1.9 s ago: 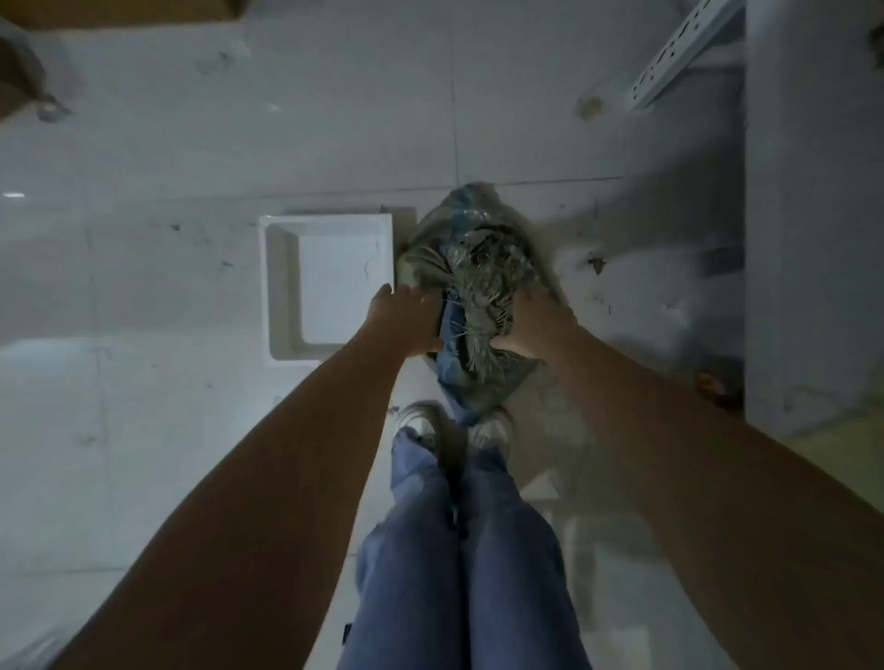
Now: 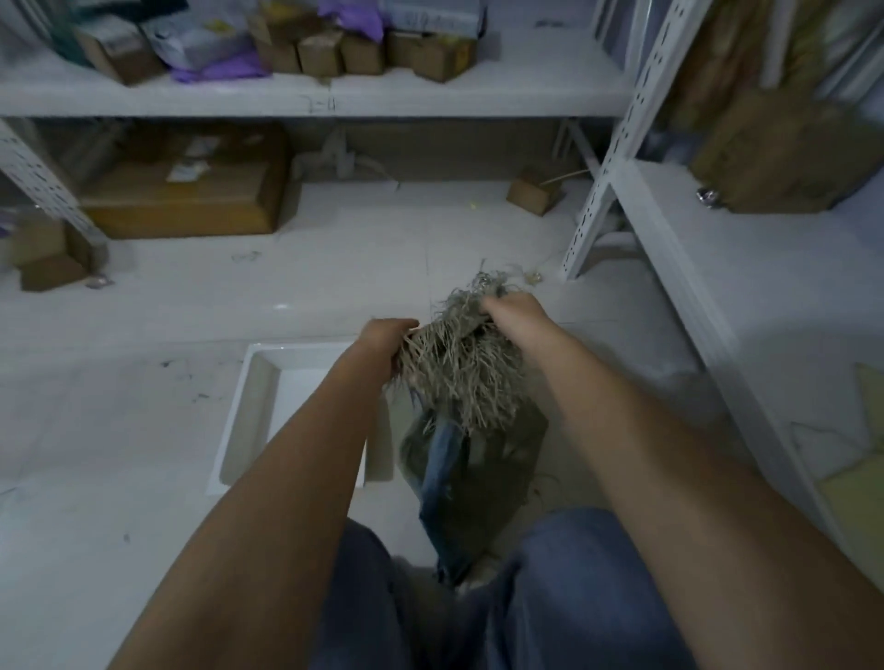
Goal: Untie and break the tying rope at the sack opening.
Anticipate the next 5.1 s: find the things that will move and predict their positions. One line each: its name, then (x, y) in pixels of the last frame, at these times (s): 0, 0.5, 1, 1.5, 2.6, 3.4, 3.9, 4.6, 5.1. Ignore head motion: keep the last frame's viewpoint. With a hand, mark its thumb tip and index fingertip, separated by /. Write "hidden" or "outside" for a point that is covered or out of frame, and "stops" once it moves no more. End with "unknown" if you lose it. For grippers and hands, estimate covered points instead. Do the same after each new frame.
green woven sack with blue stripe: (470, 435) (464, 415) (455, 393) (443, 393) (461, 391) (438, 405) (442, 399) (462, 383) (475, 397)
thin pale tying rope: hidden hidden hidden (455, 311) (481, 284) (480, 279) (479, 277) (507, 254) (476, 280)
left hand: (416, 331)/(424, 337) (410, 326)/(417, 321) (453, 268)/(431, 271) (452, 249)/(435, 267) (480, 280)/(489, 226) (445, 235)/(443, 236) (442, 265)/(446, 217) (487, 246)/(467, 237) (448, 250)/(427, 248)
right hand: (481, 302)/(483, 323) (490, 267)/(477, 277) (417, 352)/(440, 310) (441, 311)/(439, 309) (473, 297)/(459, 299) (439, 300)/(447, 301) (482, 274)/(477, 300) (501, 260)/(493, 261) (485, 284)/(476, 292)

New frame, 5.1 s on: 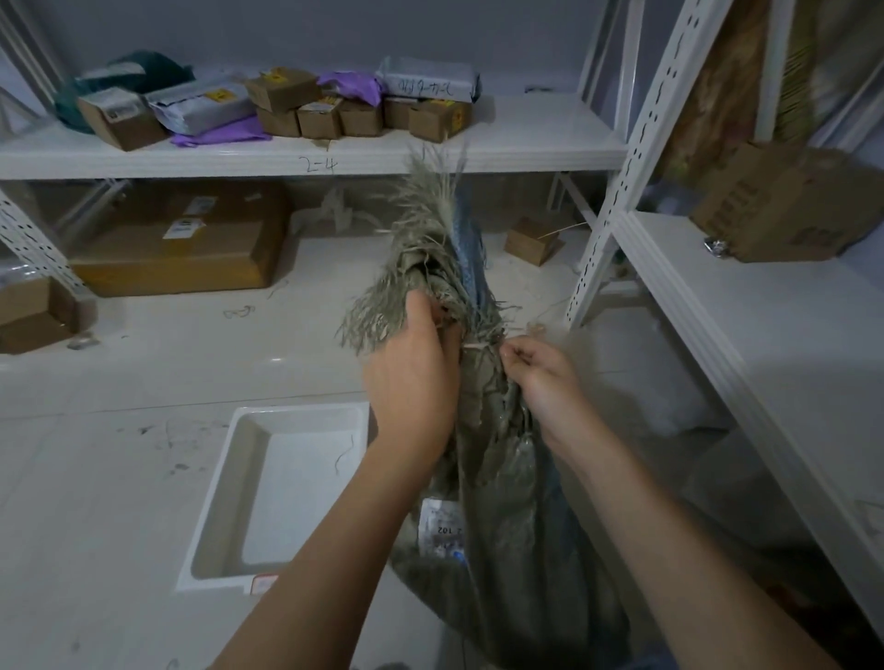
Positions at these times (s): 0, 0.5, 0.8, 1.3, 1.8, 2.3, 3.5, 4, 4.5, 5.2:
green woven sack with blue stripe: (490, 483) (489, 462) (485, 474) (457, 478) (452, 481) (459, 469) (476, 468) (474, 459) (475, 458) (471, 452)
thin pale tying rope: (486, 345) (539, 338) (517, 338) (487, 341) (488, 354) (479, 339) (486, 338) (494, 339) stops
left hand: (455, 315)/(431, 313) (514, 344)/(512, 331) (511, 357)/(511, 331) (483, 357)/(482, 338) (482, 355)/(486, 338) (462, 340)/(464, 337) (472, 343)/(474, 347) (495, 342)/(487, 345) (477, 340)/(477, 346) (482, 334)/(477, 349)
right hand: (496, 349)/(487, 360) (514, 349)/(497, 339) (504, 353)/(494, 349) (497, 346)/(491, 340) (493, 361)/(495, 360) (495, 340)/(493, 347) (496, 341)/(489, 336) (500, 346)/(492, 334) stops

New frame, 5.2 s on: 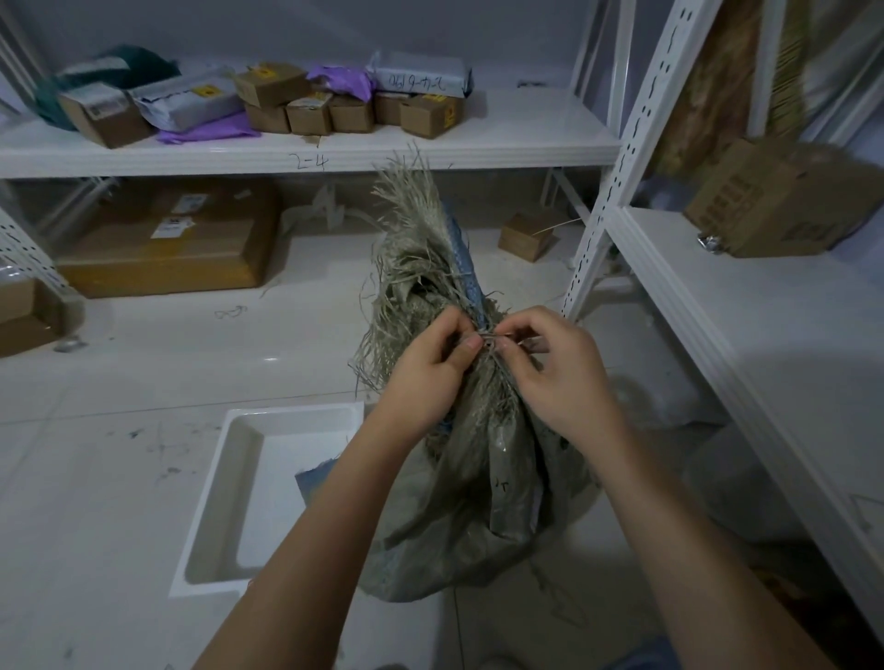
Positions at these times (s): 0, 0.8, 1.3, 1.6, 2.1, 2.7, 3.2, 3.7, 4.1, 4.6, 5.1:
green woven sack with blue stripe: (467, 456) (472, 437) (470, 467) (480, 524) (485, 532) (473, 533) stops
thin pale tying rope: (489, 337) (509, 314) (488, 379) (477, 474) (415, 454) (423, 444) (415, 445) (373, 430) (341, 427) (281, 457) (289, 523)
left hand: (477, 335)/(472, 350) (491, 316)/(485, 328) (486, 377)/(483, 389) (471, 473)/(471, 486) (421, 450)/(424, 452) (416, 437)/(418, 431) (400, 429)/(400, 431) (332, 412)/(337, 418) (315, 421)/(318, 431) (255, 456)/(263, 450) (274, 535)/(277, 528)
right hand: (499, 337)/(493, 331) (498, 339)/(529, 296) (481, 389)/(497, 372) (475, 481)/(490, 463) (489, 485)/(504, 481) (421, 458)/(415, 439) (437, 464)/(436, 462) (415, 419)/(420, 445) (368, 413)/(364, 415) (293, 443)/(291, 443) (297, 526)/(308, 509)

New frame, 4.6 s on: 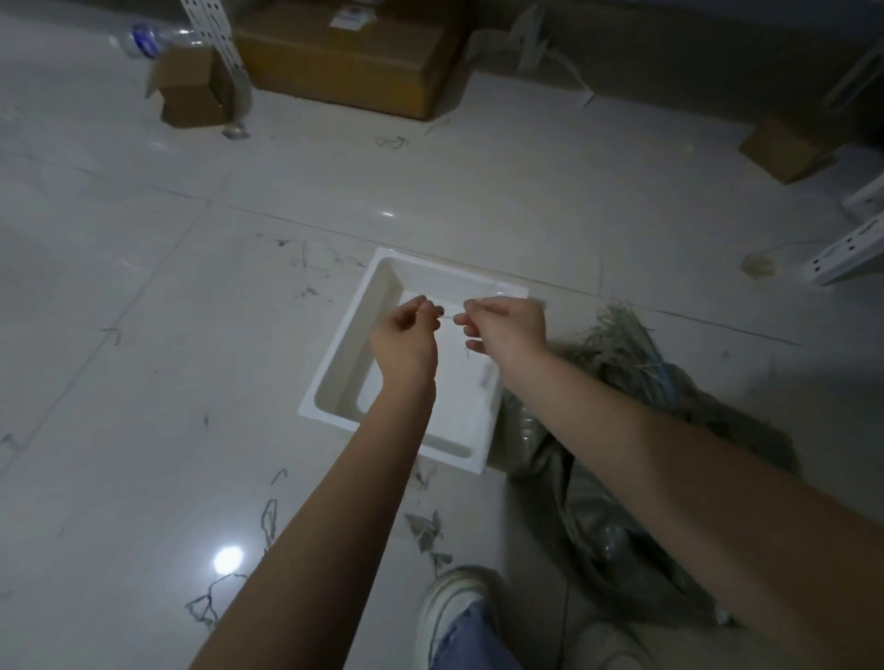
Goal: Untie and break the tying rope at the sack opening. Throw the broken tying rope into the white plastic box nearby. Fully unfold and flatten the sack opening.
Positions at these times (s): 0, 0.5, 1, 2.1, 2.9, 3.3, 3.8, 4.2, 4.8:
green woven sack with blue stripe: (628, 483) (628, 483) (628, 483) (630, 474) (753, 462) hidden outside outside outside
thin pale tying rope: (450, 316) (418, 389) (410, 425) hidden hidden hidden hidden hidden hidden
left hand: (426, 303)/(431, 300) (402, 395)/(406, 389) (387, 424)/(383, 414) (588, 365)/(535, 338) (701, 272)/(721, 272) unknown
right hand: (470, 305)/(464, 304) (427, 395)/(440, 383) (427, 421)/(428, 410) (631, 367)/(650, 353) (794, 292)/(814, 268) outside outside outside outside

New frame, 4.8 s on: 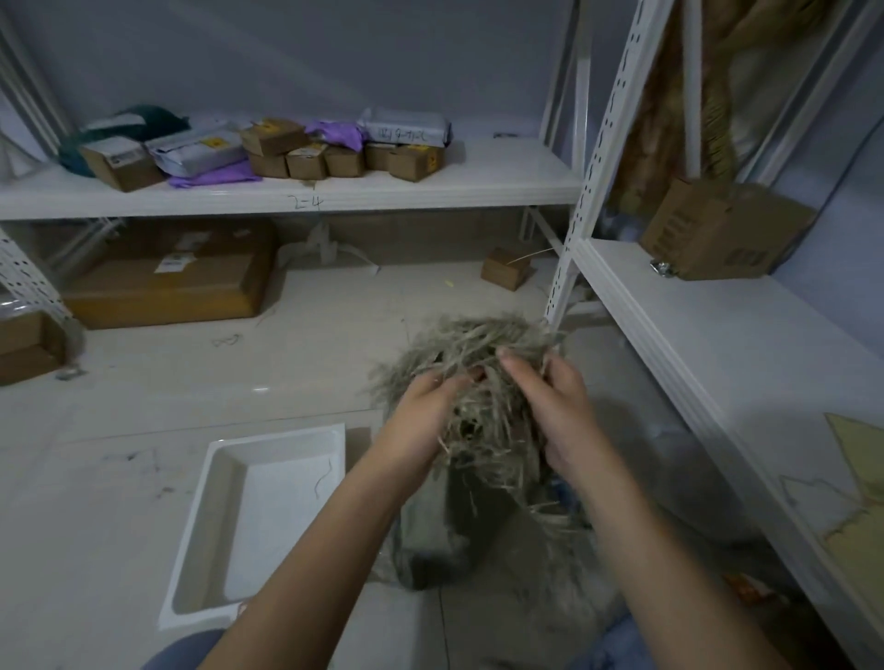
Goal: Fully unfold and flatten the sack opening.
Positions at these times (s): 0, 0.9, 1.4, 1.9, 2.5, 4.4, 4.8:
green woven sack with blue stripe: (477, 449) (462, 521) (517, 553) (458, 561) (459, 550) (465, 474) (466, 481)
left hand: (484, 375)/(504, 378) (346, 460)/(351, 418) (506, 572)/(482, 532) (450, 553)/(444, 544) (414, 562)/(448, 534) (383, 442)/(404, 428) (383, 452)/(380, 434)
right hand: (494, 351)/(491, 348) (598, 407)/(575, 411) (620, 440)/(638, 434) (486, 510)/(490, 476) (522, 554)/(491, 505) (532, 482)/(521, 479) (544, 438)/(546, 398)

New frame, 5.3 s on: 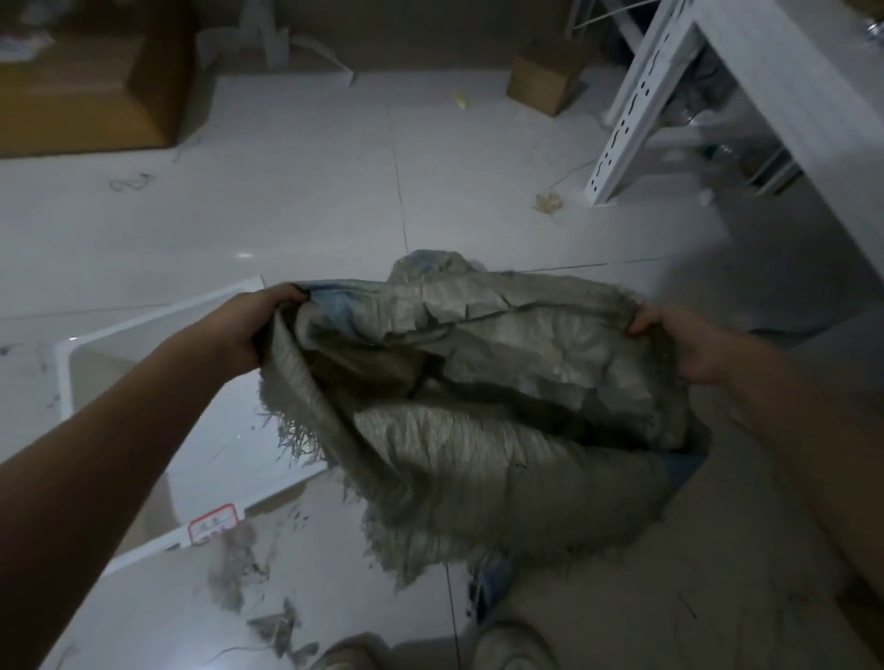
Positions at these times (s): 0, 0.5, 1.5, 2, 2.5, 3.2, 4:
green woven sack with blue stripe: (483, 414) (495, 441) (492, 443) (498, 430) (492, 448) (504, 467) (490, 447)
left hand: (301, 299)/(318, 311) (398, 318)/(390, 304) (440, 599)/(436, 532) (454, 506)/(449, 516) (407, 477)/(392, 410) (398, 389)/(388, 403) (408, 390)/(404, 372)
right hand: (627, 338)/(615, 340) (573, 328)/(567, 326) (512, 554)/(512, 507) (543, 506)/(554, 529) (564, 472)/(586, 390) (553, 403)/(570, 401) (578, 415)/(563, 394)

